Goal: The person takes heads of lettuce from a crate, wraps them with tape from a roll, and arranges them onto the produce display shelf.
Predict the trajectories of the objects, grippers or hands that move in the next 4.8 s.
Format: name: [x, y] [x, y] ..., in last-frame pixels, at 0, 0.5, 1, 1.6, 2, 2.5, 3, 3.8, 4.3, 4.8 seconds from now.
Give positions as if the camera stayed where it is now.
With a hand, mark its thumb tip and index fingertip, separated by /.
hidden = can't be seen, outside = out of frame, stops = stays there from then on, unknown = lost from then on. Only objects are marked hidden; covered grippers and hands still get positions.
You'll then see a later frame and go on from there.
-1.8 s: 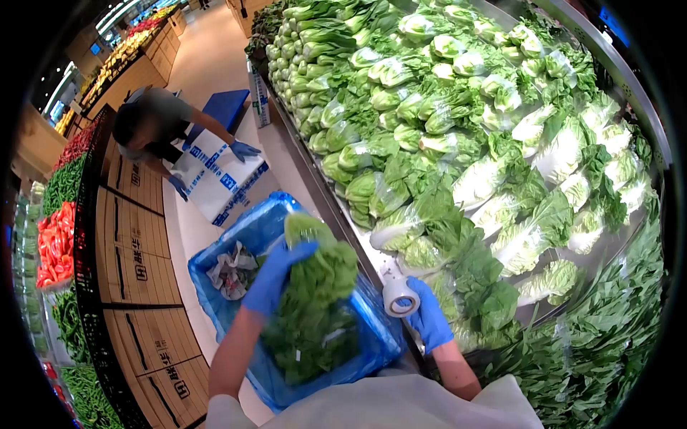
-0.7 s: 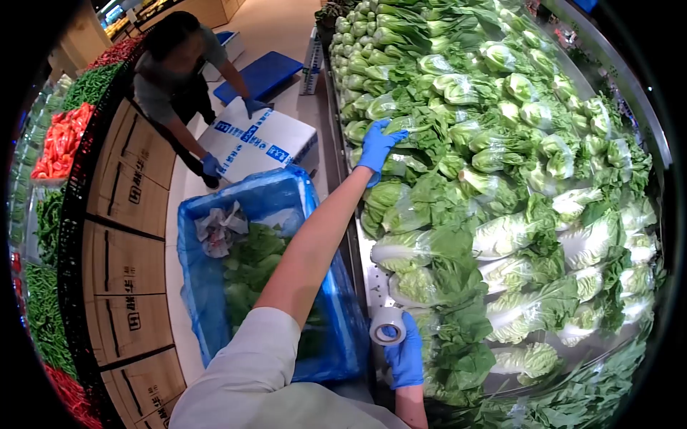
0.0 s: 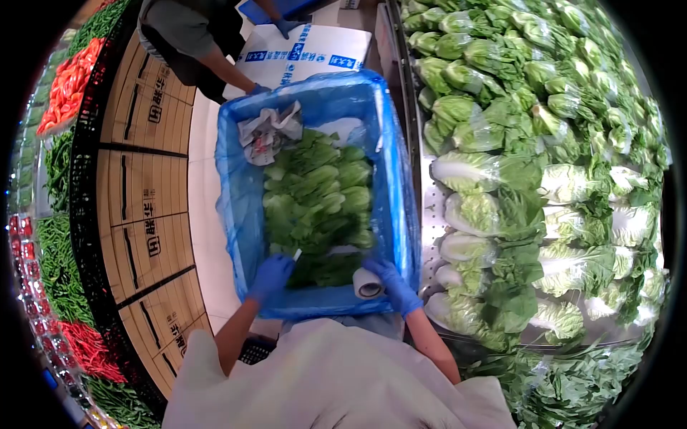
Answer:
blue plastic-lined crate: [317, 198] [316, 202] [317, 208] [284, 247] [264, 269] [256, 278] [259, 281] stops
roll of clear tape: [368, 283] [384, 277] [386, 289] [349, 321] [318, 336] [313, 331] [329, 316] [313, 338] stops
left hand: [293, 262]/[291, 258] [269, 292]/[269, 292] [271, 303]/[269, 303] [226, 318]/[209, 314] [223, 333]/[211, 331] [231, 342]/[220, 343] [229, 347]/[219, 344] [231, 348]/[223, 347] stops
right hand: [374, 263]/[370, 256] [382, 257]/[403, 246] [386, 270]/[404, 262] [344, 303]/[356, 300] [317, 324]/[318, 323] [308, 316]/[314, 314] [307, 307]/[316, 305] [302, 325]/[310, 320] stops

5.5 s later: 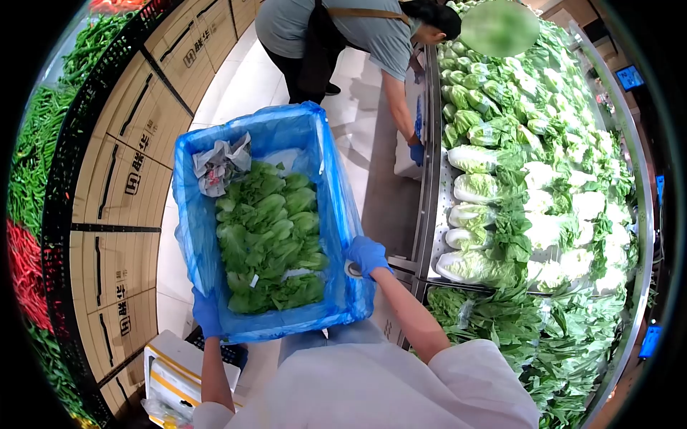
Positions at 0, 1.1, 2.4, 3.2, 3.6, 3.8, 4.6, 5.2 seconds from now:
blue plastic-lined crate: [270, 225] [261, 231] [233, 243] [257, 228] [283, 217] [302, 201] [352, 155] [366, 143]
roll of clear tape: [354, 268] [345, 280] [302, 313] [315, 306] [345, 278] [370, 254] [437, 204] [351, 243]
left hand: [211, 292]/[198, 287] [201, 289]/[187, 288] [170, 288]/[156, 279] [186, 270]/[172, 259] [211, 253]/[193, 246] [227, 236]/[209, 229] [284, 159]/[266, 148] [344, 67]/[341, 55]
right hand: [348, 251]/[354, 249] [332, 261]/[343, 261] [291, 294]/[304, 296] [315, 293]/[319, 291] [347, 258]/[350, 261] [370, 237]/[373, 238] [435, 188]/[442, 196] [364, 222]/[365, 239]

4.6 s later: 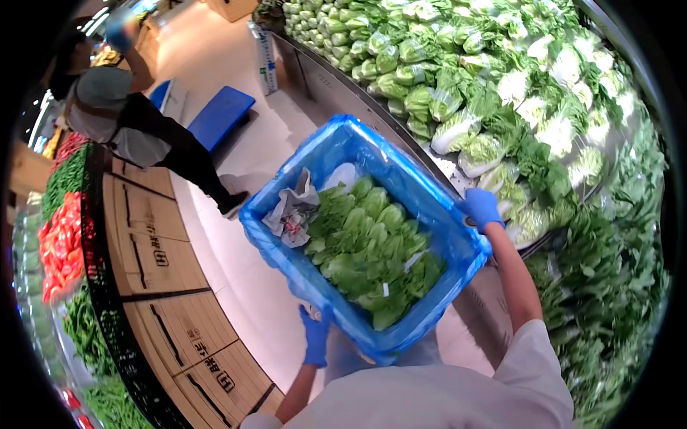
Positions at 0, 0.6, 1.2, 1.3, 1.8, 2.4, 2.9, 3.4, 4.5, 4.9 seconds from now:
blue plastic-lined crate: [365, 238] [369, 223] [375, 221] [377, 221] [372, 222] [372, 220] [375, 226] [373, 219] [370, 233] [370, 233]
roll of clear tape: [470, 220] [434, 315] [431, 323] [431, 327] [342, 83] [446, 240] [413, 329] [414, 325] [420, 317] [413, 299]
left hand: [326, 307]/[301, 305] [280, 175]/[265, 164] [292, 163]/[289, 162] [295, 163]/[292, 160] [293, 155]/[290, 147] [309, 146]/[307, 127] [312, 152]/[307, 146] [306, 149]/[300, 148] [401, 218]/[402, 201] [444, 267]/[441, 246]
right hand: [458, 209]/[467, 207] [430, 293]/[440, 297] [431, 301]/[440, 312] [431, 304]/[442, 315] [336, 86]/[370, 78] [454, 227]/[477, 241] [425, 307]/[424, 319] [424, 306]/[427, 320] [431, 296]/[427, 306] [430, 288]/[434, 289]

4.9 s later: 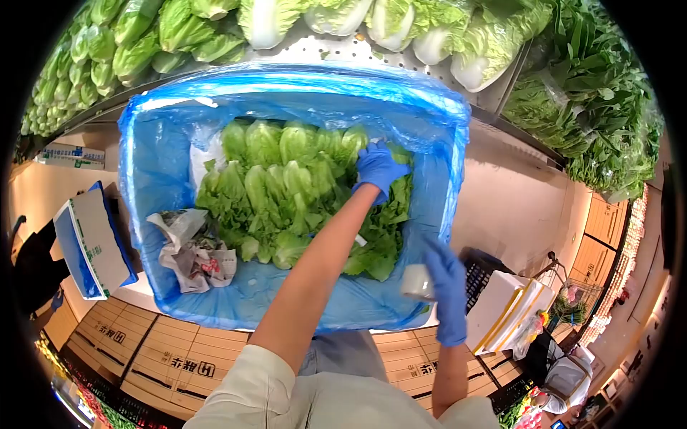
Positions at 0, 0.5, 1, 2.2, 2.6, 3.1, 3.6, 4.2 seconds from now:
roll of clear tape: [419, 282] [411, 286] [402, 318] [398, 343] [414, 323] [445, 275] [399, 279] [417, 267]
long head of lettuce: [395, 198] [397, 190] [336, 266] [395, 278] [404, 262] [405, 239] [371, 242] [383, 241]
left hand: [410, 163]/[383, 138] [405, 185]/[384, 151] [317, 294]/[336, 276] [149, 258]/[139, 240] [161, 273]/[149, 259] [169, 270]/[146, 258] [157, 271]/[145, 254] [170, 254]/[157, 234]
right hand: [429, 253]/[431, 238] [423, 259]/[421, 244] [383, 321]/[398, 247] [424, 332]/[431, 307] [443, 301]/[440, 279] [455, 246]/[438, 232] [408, 257]/[397, 249] [432, 250]/[420, 236]

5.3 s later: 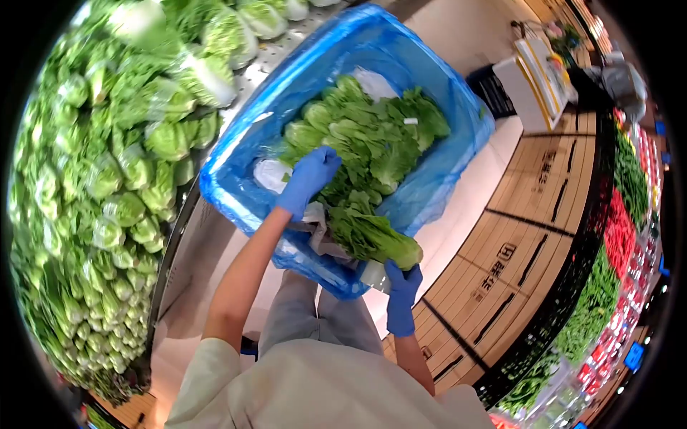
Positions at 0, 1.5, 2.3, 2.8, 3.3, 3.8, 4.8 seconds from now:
roll of clear tape: [376, 276] [414, 248] [418, 247] [422, 244] [420, 246] [417, 252] [434, 259]
long head of lettuce: [376, 238] [412, 214] [414, 214] [416, 212] [415, 213] [411, 218] [430, 221]
leafy head of lettuce: hidden [358, 69] [379, 83] stops
small head of lettuce: hidden hidden [401, 154] [379, 155] [430, 113] [414, 126] [414, 126]
left hand: [340, 161]/[333, 155] [393, 65]/[386, 43] [369, 119]/[389, 112] [379, 162]/[396, 158] [430, 128]/[446, 119] [370, 103]/[363, 99] [300, 176]/[285, 172]
right hand: [385, 262]/[400, 244] [418, 239]/[425, 227] [418, 238]/[425, 224] [422, 234]/[427, 222] [421, 237]/[423, 224] [417, 243]/[421, 231] [447, 251]/[455, 238]

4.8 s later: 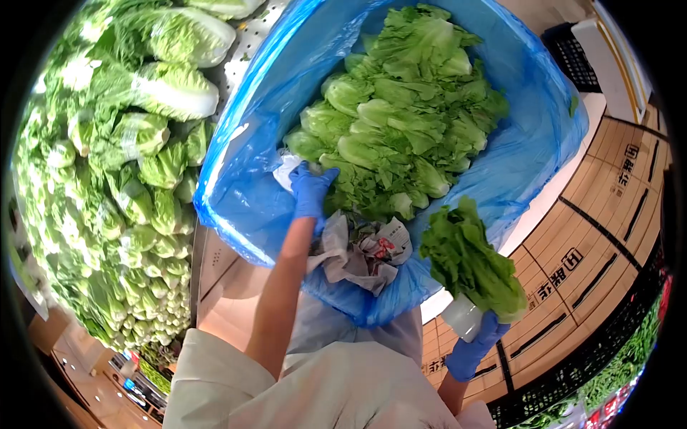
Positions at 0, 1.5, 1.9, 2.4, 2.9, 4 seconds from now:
roll of clear tape: [463, 317] [440, 287] [453, 278] [457, 276] hidden [487, 283]
long head of lettuce: [474, 263] [435, 223] [448, 215] [454, 214] [412, 225] [486, 224]
thick-stemmed head of lettuce: [333, 184] [341, 170] [375, 170] [402, 155] [330, 197] [366, 88]
left hand: [326, 171]/[309, 166] [342, 141]/[322, 145] [380, 155]/[360, 154] [422, 165]/[384, 137] [333, 232]/[317, 168] [338, 69]/[352, 73]
right hand: [482, 313]/[500, 293] [456, 277]/[477, 248] [472, 261]/[492, 236] [470, 263]/[500, 228] [434, 262]/[445, 194] [497, 264]/[522, 237]

